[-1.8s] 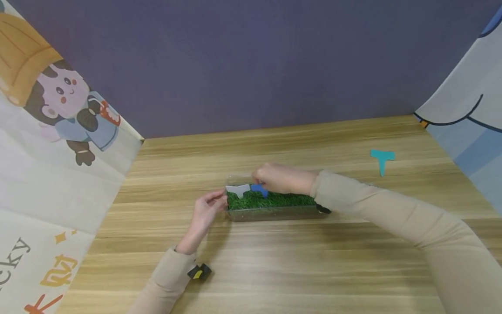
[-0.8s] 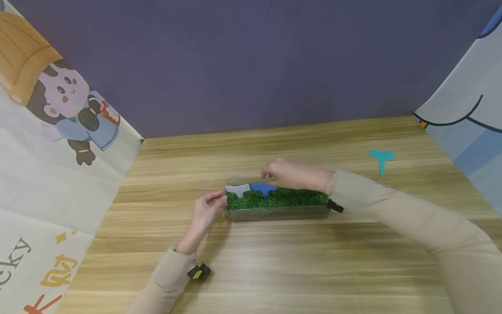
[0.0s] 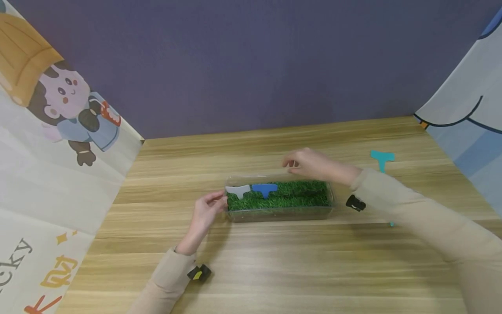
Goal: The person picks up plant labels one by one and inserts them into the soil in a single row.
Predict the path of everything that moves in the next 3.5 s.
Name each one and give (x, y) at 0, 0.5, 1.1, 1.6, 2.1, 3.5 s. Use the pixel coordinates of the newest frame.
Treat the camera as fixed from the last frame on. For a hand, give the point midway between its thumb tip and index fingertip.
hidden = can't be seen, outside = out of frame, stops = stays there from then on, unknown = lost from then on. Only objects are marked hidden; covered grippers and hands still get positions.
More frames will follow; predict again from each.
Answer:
right hand: (288, 170) (304, 162) (324, 155) (342, 150) (354, 149) (383, 149)

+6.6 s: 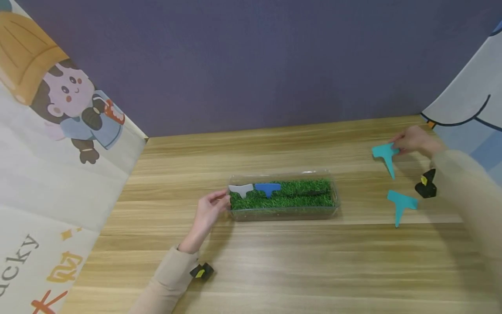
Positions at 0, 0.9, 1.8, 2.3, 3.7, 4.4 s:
teal T-shaped plant label: (386, 154) (380, 148) (360, 140) (347, 142) (316, 162) (304, 175)
right hand: (397, 145) (389, 138) (374, 131) (362, 135) (329, 158) (318, 171)

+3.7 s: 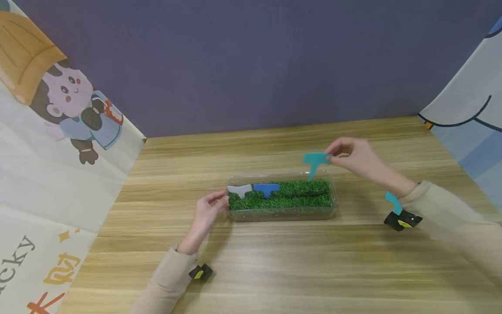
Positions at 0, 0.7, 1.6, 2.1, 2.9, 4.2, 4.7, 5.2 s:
teal T-shaped plant label: (316, 161) (305, 174) (298, 182) (296, 186) stops
right hand: (329, 157) (318, 170) (311, 180) (310, 185) (308, 189) (306, 188) (317, 184) (335, 179)

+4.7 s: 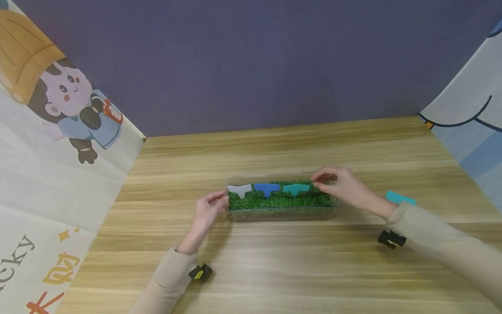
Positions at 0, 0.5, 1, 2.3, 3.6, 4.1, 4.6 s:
right hand: (317, 185) (336, 180) (356, 178) (391, 189) (397, 199) (399, 202) (400, 202)

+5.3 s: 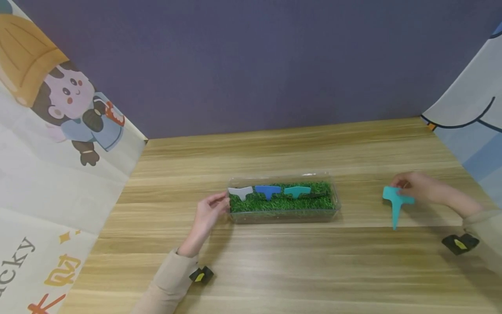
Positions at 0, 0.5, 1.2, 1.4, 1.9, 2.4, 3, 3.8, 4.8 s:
teal T-shaped plant label: (397, 200) (389, 194) (375, 180) (373, 177) (365, 168) (354, 167) (338, 174) (327, 183) (324, 188)
right hand: (399, 191) (389, 184) (379, 171) (377, 168) (370, 162) (361, 162) (344, 171) (331, 183) (328, 188)

